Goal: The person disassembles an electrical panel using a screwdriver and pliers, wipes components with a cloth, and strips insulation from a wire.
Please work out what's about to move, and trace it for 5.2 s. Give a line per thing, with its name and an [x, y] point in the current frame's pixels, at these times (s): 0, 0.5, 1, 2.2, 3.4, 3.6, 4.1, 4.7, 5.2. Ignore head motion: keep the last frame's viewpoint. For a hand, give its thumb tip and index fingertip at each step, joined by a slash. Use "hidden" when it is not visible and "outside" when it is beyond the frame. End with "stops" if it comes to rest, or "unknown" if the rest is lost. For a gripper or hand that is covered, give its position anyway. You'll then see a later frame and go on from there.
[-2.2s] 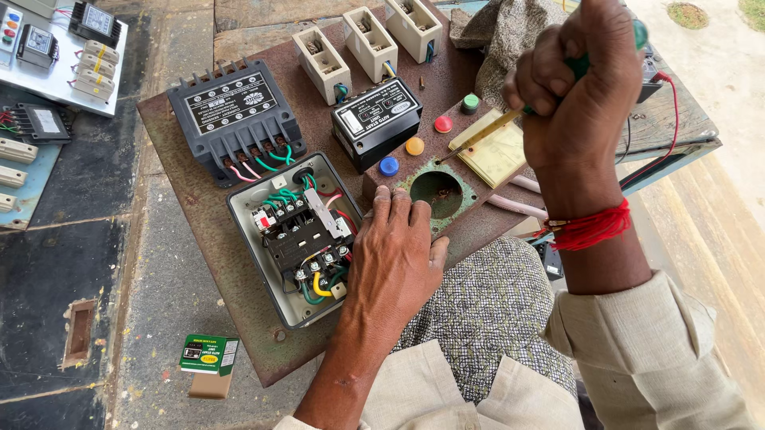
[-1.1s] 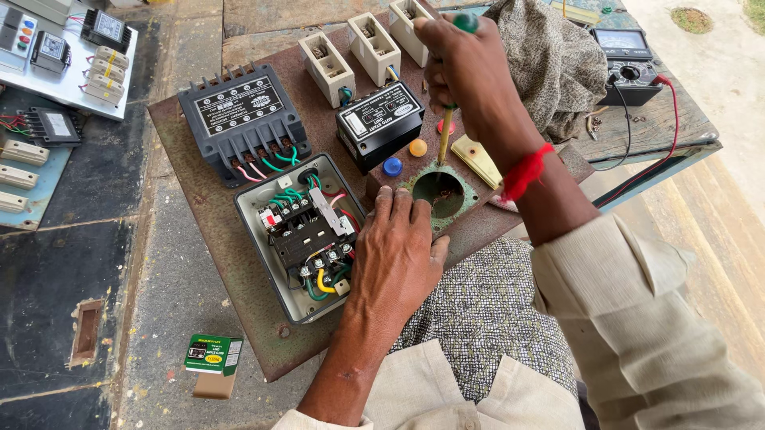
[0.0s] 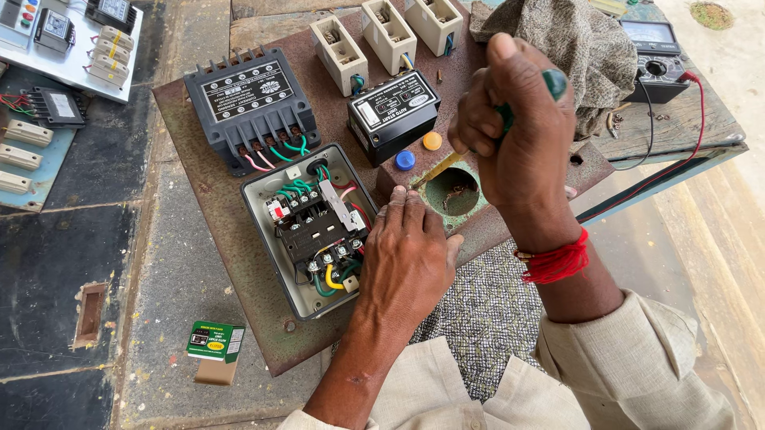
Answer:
green-handled screwdriver: [500, 122] [442, 120] [461, 125] [565, 153] [443, 143] [465, 155] [554, 206] [440, 205] [485, 155]
rusty metal panel with meter and indicator lights: [452, 173] [463, 177] [457, 176] [476, 169] [499, 161] [515, 157] [480, 168] [489, 157] [455, 177]
left hand: [462, 243]/[428, 213] [460, 245]/[431, 215] [461, 245]/[430, 216] [458, 245]/[428, 216] [458, 244]/[431, 216] [458, 242]/[428, 216] [461, 244]/[433, 218] [445, 254]/[436, 224] [458, 242]/[430, 215]
right hand: [509, 46]/[508, 101] [435, 16]/[449, 57] [475, 18]/[470, 71] [597, 84]/[567, 147] [403, 62]/[427, 100] [418, 130]/[441, 162] [626, 135]/[582, 192] [408, 243]/[434, 235] [501, 65]/[487, 123]

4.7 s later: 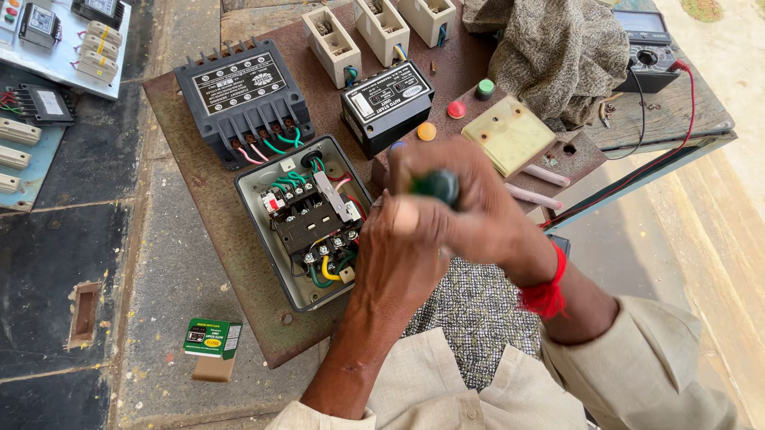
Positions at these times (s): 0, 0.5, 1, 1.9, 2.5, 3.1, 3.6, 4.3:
green-handled screwdriver: [436, 189] [480, 140] [537, 148] [627, 129] [589, 124] [590, 139] [505, 103] [577, 140]
rusty metal panel with meter and indicator lights: [484, 146] [451, 165] [466, 154] [477, 148] stops
left hand: [441, 244]/[432, 214] [454, 231]/[426, 205] [454, 230]/[426, 206] [485, 210]/[468, 195] [478, 207]/[465, 198] stops
right hand: [405, 225]/[431, 220] [496, 47]/[482, 109] [574, 76]/[535, 135] [753, 62]/[658, 121] [630, 55]/[587, 115] [667, 85]/[610, 134] outside/[515, 32] [605, 83]/[582, 136]

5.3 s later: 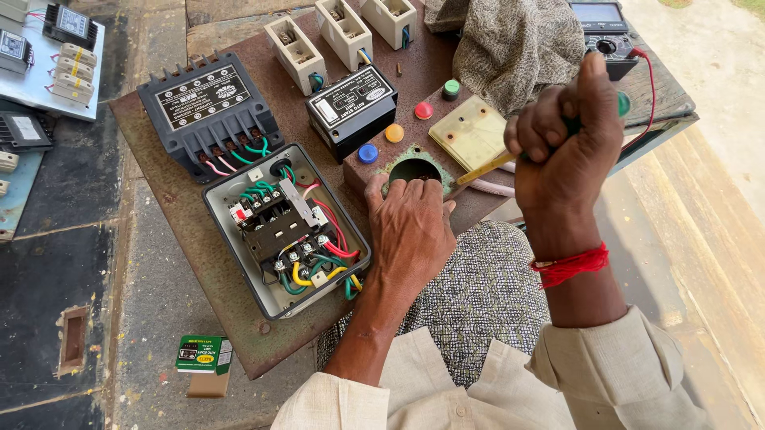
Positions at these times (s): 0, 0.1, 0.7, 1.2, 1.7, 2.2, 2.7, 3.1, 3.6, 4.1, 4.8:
green-handled screwdriver: [544, 137] [509, 130] [586, 134] [613, 146] [592, 165] [656, 165] [572, 198] [553, 168] [551, 171] [546, 158] [570, 155]
rusty metal panel with meter and indicator lights: [445, 149] [443, 149] [447, 150] [449, 147] [450, 147] [446, 141] [432, 89] [434, 122] [437, 109] [420, 124] [371, 98]
left hand: [450, 201]/[438, 199] [450, 204]/[436, 202] [453, 209]/[449, 175] [449, 207]/[439, 185] [451, 208]/[439, 188] [452, 198]/[441, 193] [371, 121]/[371, 121] [355, 119]/[368, 134] [307, 121]/[323, 66] [336, 118]/[328, 104] [303, 112]/[283, 93]
right hand: [596, 66]/[571, 121] [526, 58]/[523, 115] [675, 65]/[620, 126] [737, 91]/[651, 145] [716, 122]/[638, 169] outside/[699, 162] [580, 124]/[575, 138] [528, 99]/[520, 100] [538, 92]/[533, 109] [507, 137]/[507, 129] [601, 48]/[547, 74]

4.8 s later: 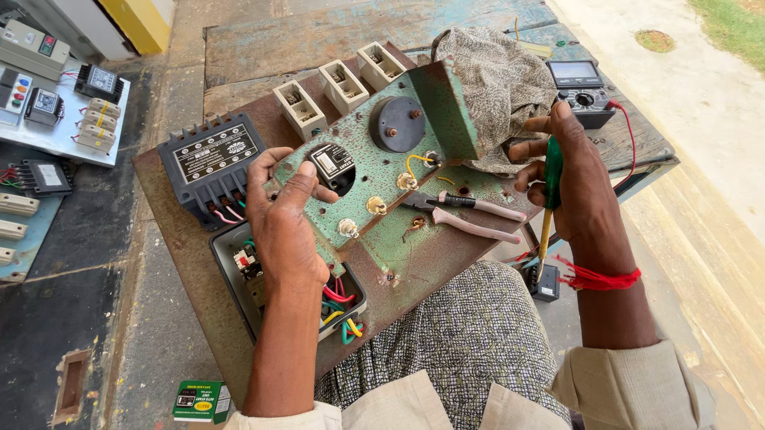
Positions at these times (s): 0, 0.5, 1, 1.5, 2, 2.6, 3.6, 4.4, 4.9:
green-handled screwdriver: [551, 197] [455, 112] [427, 150] [425, 132] [452, 146] [459, 147] stops
rusty metal panel with meter and indicator lights: [368, 153] [342, 147] [333, 146] [321, 141] [348, 140] [370, 145] [499, 172] [454, 149] [432, 155]
grey woven cloth: [502, 90] [480, 83] [480, 120] [468, 139] [442, 156] [417, 76] stops
left hand: [309, 167]/[291, 151] [288, 170]/[264, 154] [280, 175]/[257, 160] [271, 176]/[249, 165] [295, 172]/[267, 150] [351, 170]/[304, 156] [412, 164]/[369, 124] [399, 169]/[356, 108] [430, 238]/[415, 119]
right hand: [567, 108]/[526, 126] [457, 120]/[454, 99] [428, 159]/[435, 156] [430, 139]/[423, 102] [457, 150]/[451, 127] [457, 160]/[474, 125] [604, 179]/[574, 156] [549, 144]/[521, 128] [527, 143]/[495, 131]

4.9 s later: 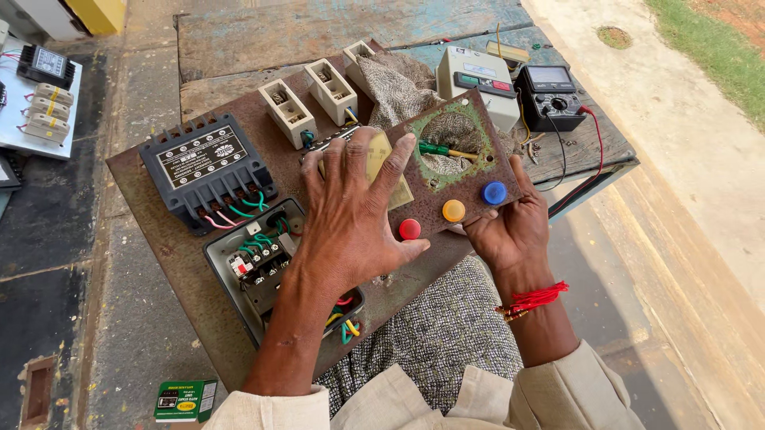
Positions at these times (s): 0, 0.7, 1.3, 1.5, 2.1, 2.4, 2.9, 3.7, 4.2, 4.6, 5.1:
rusty metal panel with meter and indicator lights: [424, 167] [420, 153] [328, 131] [312, 129] [321, 138] [317, 144] [347, 145] [357, 157] [358, 157] [349, 151] [345, 147]
pink-handled pliers: [434, 213] [434, 213] [433, 211] [432, 214] [454, 201] [426, 213] [426, 206] [431, 210] [429, 217] [425, 221] [418, 224]
left hand: [422, 250]/[410, 134] [429, 236]/[370, 118] [277, 182]/[304, 169] [257, 169]/[276, 157] [283, 191]/[313, 168] [283, 197]/[318, 162] [330, 208]/[349, 153] [344, 224]/[359, 152] [343, 226]/[358, 155] [338, 217]/[356, 151] [336, 209]/[351, 151]
right hand: [518, 155]/[488, 143] [555, 163]/[476, 156] [436, 231]/[449, 195] [437, 232]/[450, 204] [449, 247]/[431, 215] [445, 263]/[430, 209] [462, 248]/[453, 191] [464, 253]/[461, 198] [460, 255]/[463, 211] [448, 258]/[444, 220] [456, 265]/[452, 203]

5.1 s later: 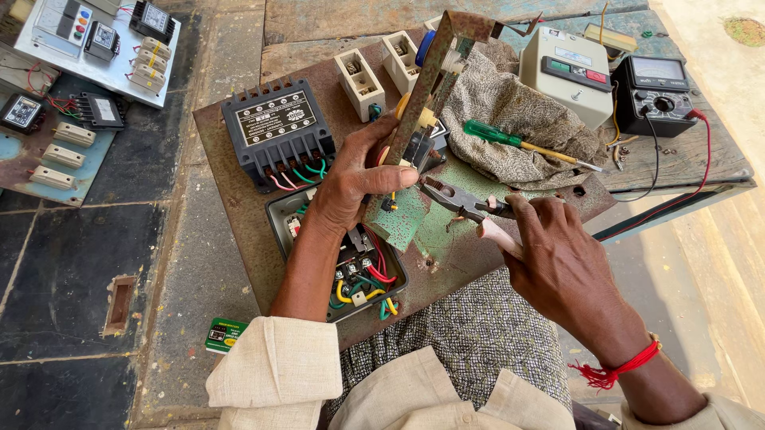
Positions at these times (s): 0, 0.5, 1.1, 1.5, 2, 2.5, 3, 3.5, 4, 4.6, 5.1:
rusty metal panel with meter and indicator lights: [421, 119] [424, 123] [401, 114] [417, 116] stops
pink-handled pliers: [478, 210] [472, 231] [488, 192] [536, 231] [536, 231] [536, 231] [536, 231] [488, 198] [507, 208] [485, 210] [478, 207]
left hand: [404, 182]/[424, 126] [405, 186]/[427, 125] [382, 168]/[402, 112] [391, 169]/[412, 118] [397, 175]/[420, 123] [395, 175]/[417, 126] [397, 177]/[421, 124] [396, 170]/[416, 120] [402, 170]/[421, 123] [400, 167]/[418, 118] [408, 171]/[418, 116]
right hand: [510, 259]/[518, 194] [485, 265]/[478, 254] [501, 226]/[500, 185] [429, 193]/[435, 172] [422, 189]/[436, 181] [423, 192]/[438, 181] [424, 193]/[433, 184] [479, 210]/[503, 184] [515, 218]/[503, 212] [516, 247]/[514, 189] [510, 233]/[517, 183]

